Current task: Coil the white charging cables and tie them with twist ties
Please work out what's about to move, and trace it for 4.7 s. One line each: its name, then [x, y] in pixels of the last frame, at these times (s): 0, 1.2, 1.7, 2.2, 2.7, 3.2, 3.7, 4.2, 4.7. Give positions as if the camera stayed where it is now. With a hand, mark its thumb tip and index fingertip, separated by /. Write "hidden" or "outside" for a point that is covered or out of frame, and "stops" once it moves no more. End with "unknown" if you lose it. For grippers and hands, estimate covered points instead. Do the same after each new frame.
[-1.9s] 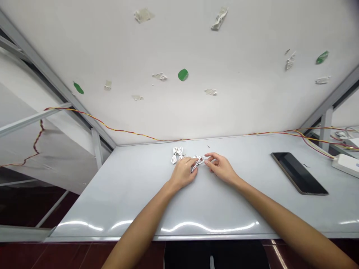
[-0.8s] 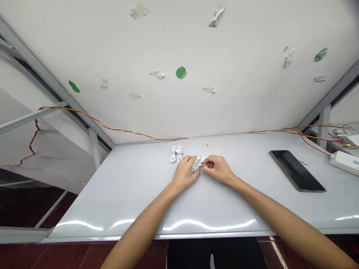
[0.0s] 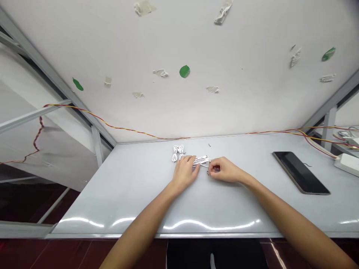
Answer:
white charging cable: [201, 161] [206, 164] [212, 167] [212, 170] [209, 168] [210, 167] [210, 170] [212, 170] hidden
left hand: [199, 165]/[199, 159] [200, 166]/[210, 161] [205, 171]/[216, 166] [212, 176]/[216, 163] [208, 164]/[206, 177] [210, 161]/[207, 173] [207, 161]/[204, 178] [209, 169]/[206, 177] [213, 174]/[209, 180]
right hand: [211, 173]/[211, 176] [207, 160]/[203, 163] [208, 153]/[204, 166] [206, 157]/[211, 168] [214, 154]/[219, 169] [211, 161]/[213, 168] [212, 157]/[218, 170] [207, 154]/[209, 177] [205, 159]/[218, 177]

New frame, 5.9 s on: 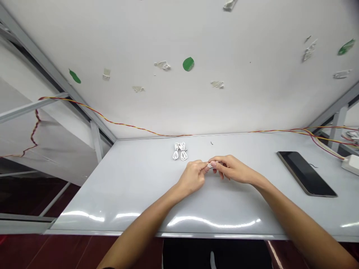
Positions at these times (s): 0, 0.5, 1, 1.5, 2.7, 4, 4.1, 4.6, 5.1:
white charging cable: [210, 166] [211, 161] [210, 163] [210, 162] [207, 158] [207, 158] [204, 156] [210, 160] [209, 163]
left hand: [207, 168]/[211, 175] [201, 164]/[213, 154] [201, 165]/[210, 165] [208, 162]/[210, 160] [204, 158]/[206, 158] [202, 158]/[205, 159] [201, 157]/[204, 158] [206, 162]/[208, 160] [207, 163]/[208, 160]
right hand: [212, 163]/[212, 172] [213, 155]/[220, 167] [209, 157]/[218, 168] [211, 156]/[219, 168] [205, 165]/[202, 163] [207, 166]/[207, 167] [210, 159]/[212, 161] [209, 164]/[208, 161] [208, 167]/[205, 164]

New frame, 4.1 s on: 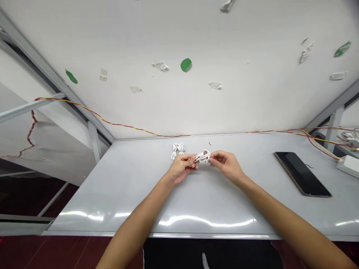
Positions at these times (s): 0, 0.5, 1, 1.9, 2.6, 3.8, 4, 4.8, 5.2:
white charging cable: [202, 157] [207, 161] [207, 164] [205, 163] [204, 167] [204, 168] [205, 166] [210, 167] [202, 164]
left hand: [199, 158]/[202, 159] [204, 163]/[206, 161] [205, 164]/[206, 161] [201, 163]/[203, 165] [206, 165]/[205, 171] [206, 170]/[208, 171] [206, 169]/[207, 170] [206, 167]/[209, 172] [204, 165]/[206, 162]
right hand: [208, 160]/[210, 161] [207, 165]/[206, 162] [206, 168]/[203, 164] [205, 166]/[201, 168] [208, 170]/[199, 166] [207, 170]/[200, 167] [207, 169]/[202, 166] [208, 169]/[206, 169] [208, 166]/[202, 162]

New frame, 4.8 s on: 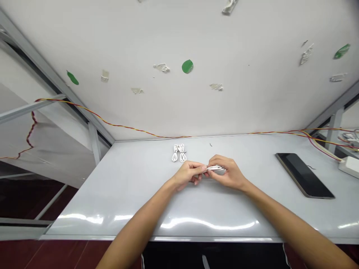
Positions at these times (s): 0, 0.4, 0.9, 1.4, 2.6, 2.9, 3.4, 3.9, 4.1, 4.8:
white charging cable: [212, 168] [204, 165] [191, 151] [190, 152] [187, 153] [187, 153] [187, 153] [187, 153] [187, 153] [190, 153]
left hand: [208, 168]/[211, 173] [206, 167]/[207, 163] [188, 156]/[191, 153] [192, 161]/[191, 155] [217, 191]/[208, 163] [218, 191]/[208, 163] unknown
right hand: [209, 170]/[207, 170] [209, 167]/[203, 163] [209, 164]/[206, 153] [209, 165]/[205, 154] [208, 170]/[209, 153] unknown

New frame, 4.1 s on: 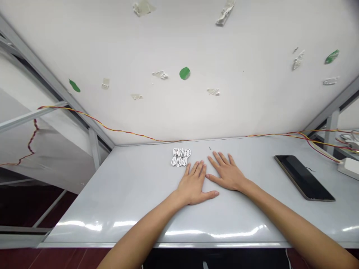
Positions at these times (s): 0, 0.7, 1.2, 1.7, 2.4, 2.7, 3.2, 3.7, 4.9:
white charging cable: [186, 156] [189, 156] [207, 168] [204, 165] [200, 164] [207, 164] [210, 164] [207, 163] [209, 163]
black twist tie: hidden hidden [207, 169] [222, 156] [228, 155] [233, 154] stops
left hand: [217, 194]/[207, 166] [189, 163]/[189, 162] [207, 176]/[206, 174] [200, 173]/[200, 172] [198, 169]/[198, 172] [205, 165]/[204, 169] [210, 176]/[210, 171] [201, 166]/[205, 167] [207, 174]/[212, 172]

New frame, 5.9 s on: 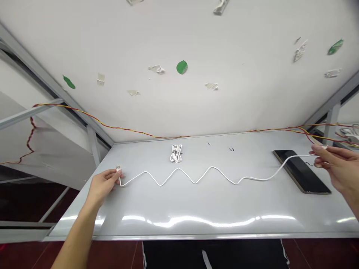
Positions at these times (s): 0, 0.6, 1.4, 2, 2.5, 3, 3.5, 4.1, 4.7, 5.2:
white charging cable: [212, 169] [215, 186] [214, 176] [211, 164] [218, 176] [207, 172] [202, 169] [212, 185] [214, 174] [211, 166]
left hand: [126, 172]/[122, 173] [207, 166]/[207, 170] [201, 165]/[199, 159] [203, 163]/[207, 159] [224, 192]/[219, 185] [215, 176]/[206, 178] [216, 178]/[208, 161] [220, 203]/[222, 171] [216, 174]/[216, 183] [211, 167]/[207, 175]

